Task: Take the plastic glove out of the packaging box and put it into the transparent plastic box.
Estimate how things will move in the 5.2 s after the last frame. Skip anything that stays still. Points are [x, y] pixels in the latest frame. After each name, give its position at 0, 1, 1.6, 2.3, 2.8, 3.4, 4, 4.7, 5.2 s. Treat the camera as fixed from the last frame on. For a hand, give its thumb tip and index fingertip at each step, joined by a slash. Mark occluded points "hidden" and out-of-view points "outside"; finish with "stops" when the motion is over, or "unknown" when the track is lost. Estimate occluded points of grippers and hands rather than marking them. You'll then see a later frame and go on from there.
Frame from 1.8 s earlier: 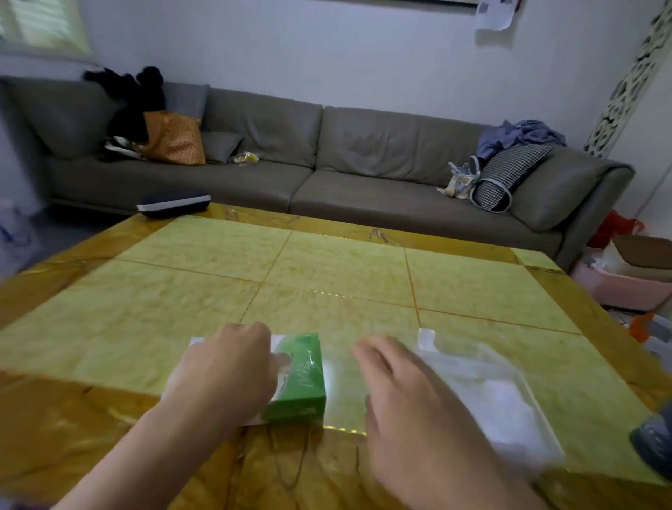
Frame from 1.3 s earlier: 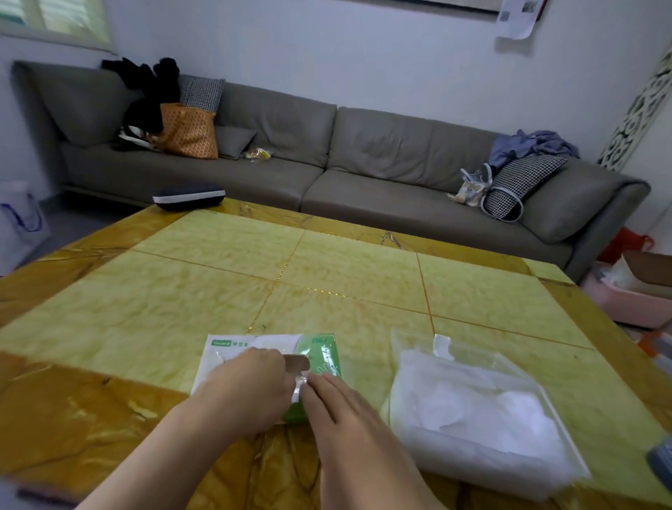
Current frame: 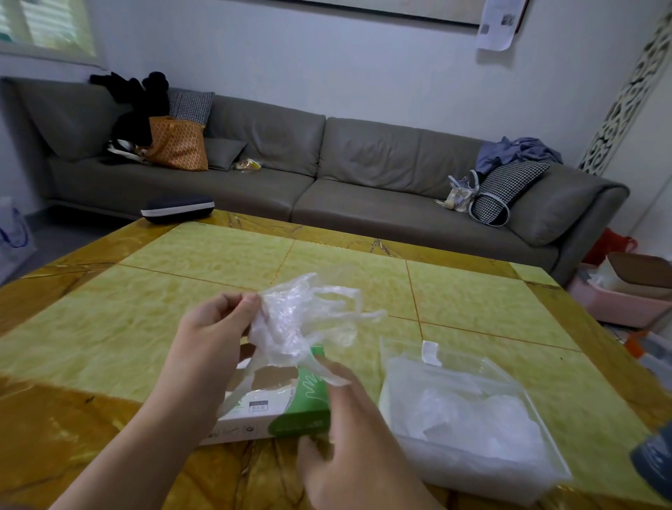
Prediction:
green and white glove carton: [268, 394] [236, 380] stops
clear plastic glove: [304, 313] [406, 339] [384, 370] [396, 402] [387, 398] [370, 407] [422, 359] [437, 344] [422, 354]
clear plastic glove: [281, 331] [278, 362] [213, 366] stops
left hand: [254, 296]/[270, 309] [265, 332]/[261, 346] [390, 356]/[395, 378] [368, 347]/[384, 385] [367, 359]/[359, 378] [338, 337]/[329, 313] [295, 305]/[311, 325] [394, 380]/[382, 374] [348, 347]/[355, 350]
right hand: [297, 429]/[300, 348] [415, 342]/[405, 356] [382, 351]/[391, 369] [430, 345]/[426, 373] [435, 326]/[421, 351] [418, 366]/[421, 390] [471, 323]/[457, 338] [493, 319]/[478, 329] [488, 323]/[473, 334]

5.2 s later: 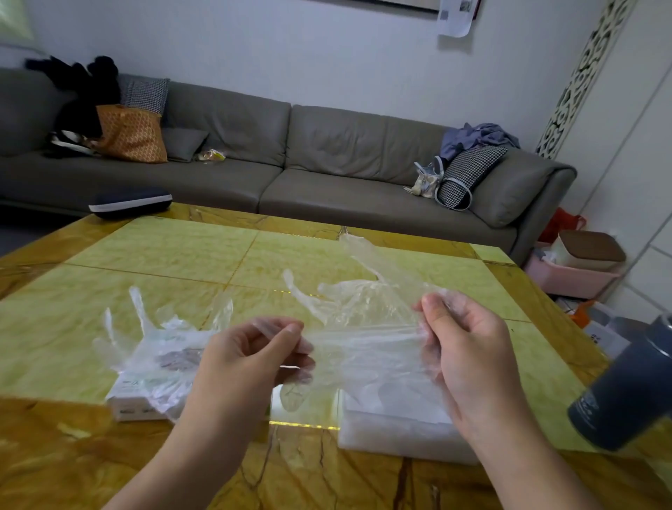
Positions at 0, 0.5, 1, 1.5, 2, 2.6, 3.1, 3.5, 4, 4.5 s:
clear plastic glove: [368, 331] [425, 309] [444, 364] [438, 382] [421, 395] [413, 401] [417, 403] [413, 406] [422, 405] [391, 392]
left hand: [295, 329]/[303, 333] [305, 312]/[318, 289] [431, 361]/[450, 337] [423, 413]/[423, 360] [417, 416]/[418, 374] [399, 404]/[406, 363] [388, 407]/[383, 382] [385, 412]/[373, 398] [383, 407]/[380, 387] [213, 378]/[226, 373]
right hand: [429, 298]/[415, 309] [493, 277]/[475, 288] [459, 343]/[460, 367] [464, 346]/[485, 362] [428, 390]/[441, 389] [451, 421]/[420, 383] [453, 422]/[437, 386] [465, 418]/[435, 397] [441, 432]/[428, 387] [417, 362]/[408, 363]

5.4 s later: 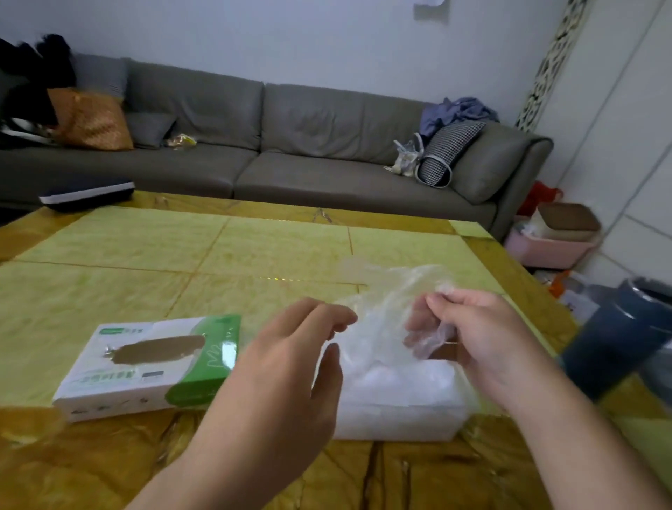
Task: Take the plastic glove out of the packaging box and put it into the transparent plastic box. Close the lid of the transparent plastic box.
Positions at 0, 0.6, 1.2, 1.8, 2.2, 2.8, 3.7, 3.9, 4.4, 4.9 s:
green and white glove carton: [152, 365] [152, 365] [152, 365] [152, 365] [152, 365] [156, 380] [165, 372] stops
transparent plastic box with hinged lid: [394, 387] [394, 387] [394, 387] [394, 387] [394, 387] [394, 387] [394, 387] [393, 387] [370, 372] [366, 368]
clear plastic glove: [391, 313] [406, 358] [380, 382] [384, 387] [402, 380] [388, 377] [388, 377] [390, 374] [366, 358] [365, 356]
left hand: [339, 352]/[364, 320] [405, 385]/[403, 345] [373, 388]/[392, 350] [357, 390]/[357, 381] [376, 387]/[373, 363] [177, 395]/[183, 403] [302, 347]/[301, 365] [324, 346]/[321, 364] [309, 312]/[320, 323] [319, 338]/[295, 325]
right hand: [431, 301]/[414, 310] [474, 352]/[453, 332] [397, 395]/[370, 343] [425, 403]/[412, 377] [428, 387]/[408, 382] [379, 355]/[354, 361] [455, 323]/[467, 348] [441, 336]/[451, 363] [419, 326]/[416, 350] [422, 331]/[412, 345]

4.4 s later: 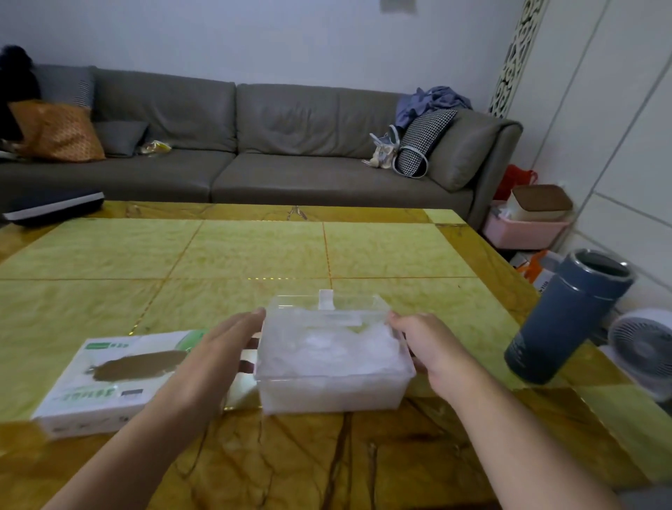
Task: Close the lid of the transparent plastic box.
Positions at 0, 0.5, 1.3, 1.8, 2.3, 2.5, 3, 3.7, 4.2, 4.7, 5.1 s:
transparent plastic box with hinged lid: [334, 361] [332, 357] [334, 367] [334, 367] [334, 367] [340, 365] [329, 358] [320, 359] stops
left hand: [264, 307]/[280, 317] [281, 331]/[261, 321] [288, 368]/[291, 345] [310, 372]/[302, 344] [251, 313]/[263, 307] [261, 325]/[266, 352] [255, 331]/[268, 296] [252, 307]/[262, 293] [234, 346]/[256, 306] [263, 362]/[252, 306] [251, 354]/[243, 361]
right hand: [382, 314]/[383, 336] [386, 318]/[377, 332] [385, 371]/[346, 331] [375, 367]/[346, 328] [410, 303]/[403, 309] [402, 316]/[397, 335] [393, 325]/[378, 302] [389, 297]/[368, 302] [379, 311]/[359, 309] stops

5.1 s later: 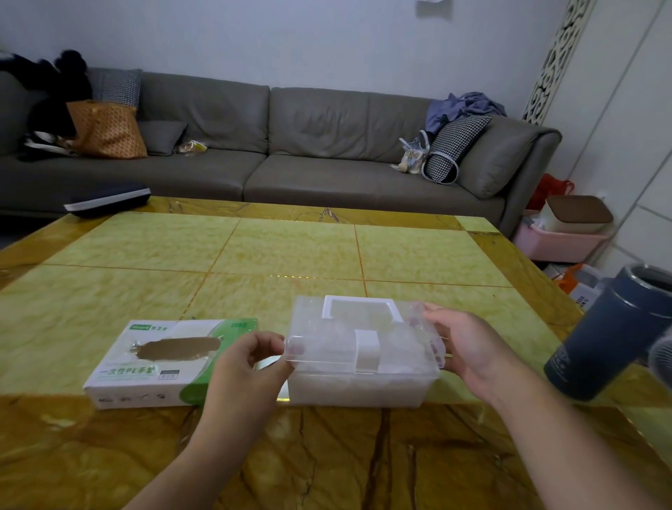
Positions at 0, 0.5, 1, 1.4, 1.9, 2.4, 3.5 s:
green and white glove carton: [173, 362] [173, 362] [173, 362] [173, 362] [173, 362] [173, 362] [214, 341]
transparent plastic box with hinged lid: [362, 358] [367, 355] [364, 355] [364, 355] [364, 356] [358, 352] [339, 342]
left hand: [299, 348]/[291, 354] [310, 363]/[320, 353] [320, 359]/[311, 363] [298, 360]/[311, 353] [288, 337]/[288, 344] [299, 338]/[292, 310] [238, 376]/[255, 311]
right hand: [425, 317]/[398, 312] [428, 317]/[401, 314] [421, 320]/[402, 310] [424, 319]/[404, 310] [409, 323]/[397, 316] [382, 326]/[404, 272] [336, 358]/[352, 281]

